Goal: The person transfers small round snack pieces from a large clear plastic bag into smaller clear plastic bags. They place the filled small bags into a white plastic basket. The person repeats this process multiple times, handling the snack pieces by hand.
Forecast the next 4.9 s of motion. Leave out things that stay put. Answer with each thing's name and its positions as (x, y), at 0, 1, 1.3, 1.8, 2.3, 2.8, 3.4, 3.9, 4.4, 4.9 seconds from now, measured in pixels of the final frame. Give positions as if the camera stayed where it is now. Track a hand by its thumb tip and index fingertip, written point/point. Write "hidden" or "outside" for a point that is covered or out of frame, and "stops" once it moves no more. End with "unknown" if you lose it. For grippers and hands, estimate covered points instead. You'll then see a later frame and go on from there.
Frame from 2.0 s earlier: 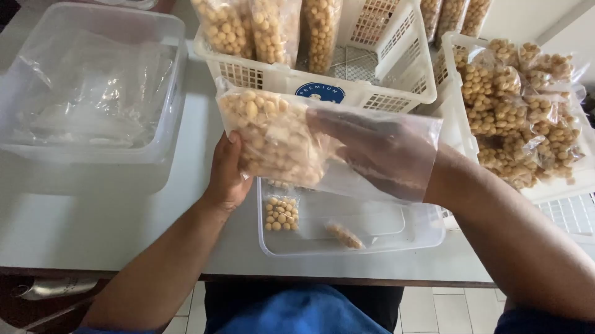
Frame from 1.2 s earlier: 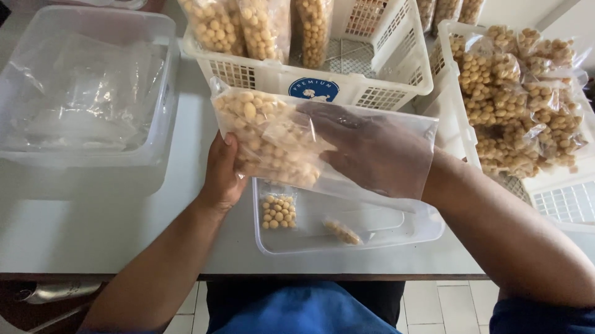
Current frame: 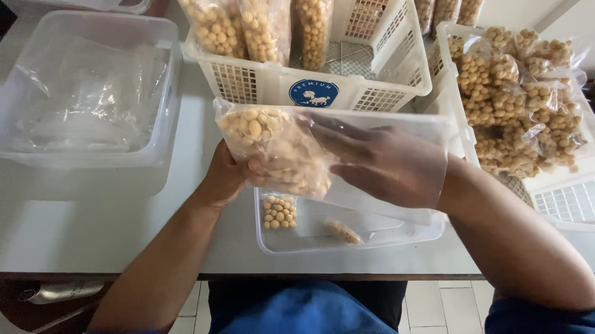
large clear plastic bag: (327, 160) (305, 115) (305, 115) (306, 118) (314, 140) (322, 152) (322, 147) (331, 158) (334, 161) (323, 144)
small snack packet: (344, 232) (342, 230) (352, 207) (441, 160) (457, 166) (371, 137) (347, 135) (339, 141) (297, 143) hidden
left hand: (263, 161)/(268, 125) (242, 135)/(249, 113) (242, 135)/(248, 113) (239, 142)/(244, 105) (246, 151)/(254, 114) (250, 156)/(264, 119) (252, 155)/(266, 122) (259, 160)/(271, 129) (265, 166)/(270, 128) (251, 155)/(267, 123)
right hand: (332, 171)/(303, 123) (352, 230)/(343, 226) (364, 201)/(350, 201) (456, 166)/(455, 140) (441, 169)/(462, 159) (388, 149)/(393, 123) (376, 134)/(366, 113) (361, 163)/(368, 125) (341, 169)/(328, 152) (373, 168)/(333, 137)

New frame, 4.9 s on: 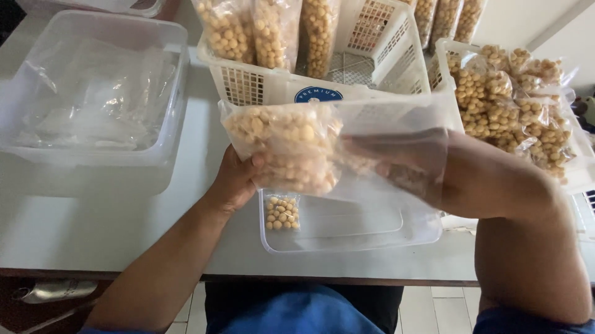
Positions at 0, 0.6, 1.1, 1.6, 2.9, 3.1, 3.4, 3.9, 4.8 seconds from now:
large clear plastic bag: (333, 148) (285, 90) (298, 98) (308, 110) (322, 136) (313, 123) (311, 123) (313, 124) (324, 143)
small snack packet: (363, 163) (363, 163) (352, 173) (359, 170) (337, 158) (328, 148) (326, 147) (332, 147) (339, 163)
small snack packet: hidden (379, 146) (379, 146) (379, 146) (379, 146) (379, 146) hidden hidden (410, 156)
left hand: (261, 157)/(275, 127) (221, 131)/(247, 119) (226, 133)/(243, 111) (234, 136)/(249, 111) (244, 148)/(263, 117) (236, 142)/(255, 115) (235, 138)/(249, 108) (238, 136)/(252, 109) (247, 151)/(266, 115)
right hand: (383, 172)/(345, 142) (449, 87)/(450, 83) (361, 172)/(363, 151) (365, 165)/(367, 161) (405, 138)/(382, 140) (489, 51)/(482, 60) (385, 101)/(374, 99) (370, 126)/(359, 118) (422, 169)/(433, 166)

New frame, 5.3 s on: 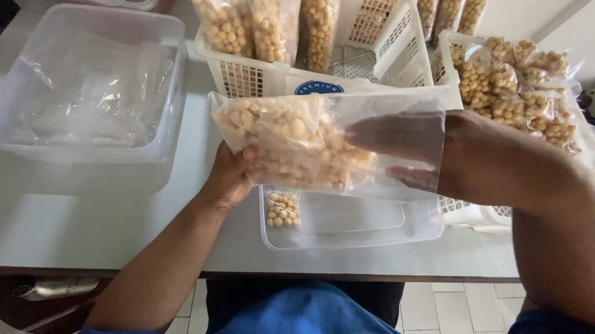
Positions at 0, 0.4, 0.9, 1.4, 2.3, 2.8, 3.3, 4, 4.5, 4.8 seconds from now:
large clear plastic bag: (327, 142) (333, 154) (330, 155) (310, 123) (300, 105) (307, 108) (320, 129) (325, 140) (316, 136) (280, 87)
small snack packet: (342, 144) (345, 166) (342, 168) hidden hidden hidden hidden hidden hidden hidden
small snack packet: hidden hidden hidden hidden hidden (416, 121) (436, 122) (338, 134) (331, 137) hidden
left hand: (251, 149)/(264, 114) (254, 154)/(268, 118) (251, 150)/(268, 116) (234, 136)/(252, 110) (225, 132)/(238, 105) (228, 130)/(241, 104) (243, 143)/(258, 113) (249, 148)/(264, 116) (241, 143)/(259, 125) (201, 119)/(221, 97)
right hand: (389, 174)/(349, 138) (367, 185)/(350, 154) (353, 201)/(338, 154) (408, 116)/(393, 113) (356, 165)/(356, 162) (425, 123)/(415, 111) (430, 129)/(438, 111) (367, 142)/(342, 131) (376, 147)/(358, 129) (393, 107)/(387, 104)

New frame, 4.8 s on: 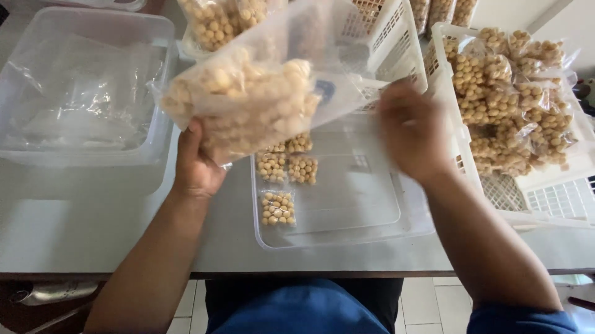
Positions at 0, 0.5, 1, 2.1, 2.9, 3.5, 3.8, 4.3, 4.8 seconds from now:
large clear plastic bag: (270, 85) (282, 97) (285, 101) (297, 128) (265, 88) (275, 96) (282, 103) (294, 125) (296, 135)
small snack packet: (303, 169) (302, 177) (406, 112) (325, 134) hidden hidden hidden hidden hidden
small snack packet: (277, 208) (277, 208) (277, 208) (277, 208) (282, 223) (320, 173) (448, 99) (352, 102) (308, 120)
left hand: (191, 121)/(211, 98) (204, 129)/(219, 101) (210, 130)/(225, 97) (226, 138)/(244, 129) (190, 121)/(199, 88) (197, 127)/(209, 92) (206, 133)/(222, 94) (216, 140)/(235, 103) (220, 142)/(240, 106)
right hand: (384, 103)/(378, 100) (312, 182)/(316, 170) (413, 122)/(414, 114) (355, 139)/(313, 117) (287, 216)/(282, 207) (330, 183)/(324, 157) (454, 101)/(464, 96) (369, 85)/(390, 107) (350, 141)/(321, 121)

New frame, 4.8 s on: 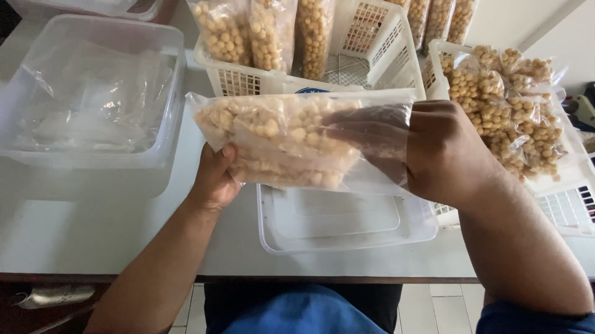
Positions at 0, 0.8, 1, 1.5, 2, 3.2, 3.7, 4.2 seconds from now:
large clear plastic bag: (305, 141) (287, 112) (289, 114) (292, 121) (301, 131) (364, 143) (373, 186) (393, 188)
small snack packet: hidden hidden hidden (480, 85) (403, 118) (388, 124) hidden hidden
left hand: (231, 146)/(249, 113) (206, 137)/(221, 107) (210, 139)/(222, 108) (218, 139)/(238, 111) (222, 141)/(244, 117) (307, 183)/(285, 132) (358, 213)/(362, 133) (363, 227)/(395, 197)
right hand: (358, 147)/(331, 127) (360, 94)/(351, 83) (347, 112)/(340, 101) (464, 96)/(475, 89) (439, 110)/(445, 134) (481, 144)/(408, 106) (366, 171)/(360, 171) (405, 219)/(447, 151)

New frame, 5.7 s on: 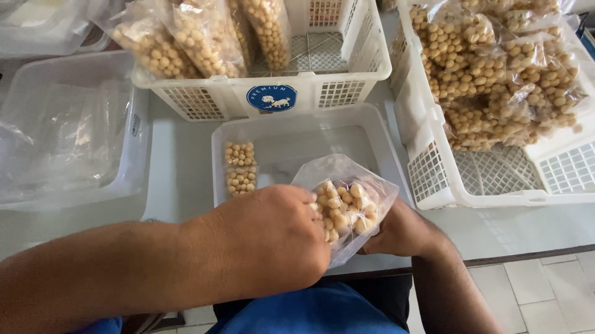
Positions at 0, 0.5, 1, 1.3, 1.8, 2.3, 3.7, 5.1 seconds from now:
large clear plastic bag: (346, 209) (351, 213) (355, 173) (313, 163) (329, 153) (326, 161) (342, 157) (327, 157)
small snack packet: (241, 181) (241, 181) (244, 183) (247, 189) (251, 199) (234, 205) hidden hidden
small snack packet: (240, 154) (240, 154) (240, 154) (240, 154) (240, 154) (240, 154) hidden (253, 151)
left hand: (292, 232)/(296, 247) (315, 281)/(303, 249) (241, 196)/(245, 172) (244, 198)/(249, 189) (245, 198)/(250, 185) (224, 181)/(235, 170) (334, 151)/(318, 127) (239, 158)/(244, 147)
right hand: (345, 243)/(346, 184) (343, 240)/(344, 187) (351, 218)/(350, 174) (343, 206)/(341, 164) (332, 190)/(327, 147) (334, 185)/(330, 145) (346, 185)/(343, 152) (352, 193)/(347, 157)

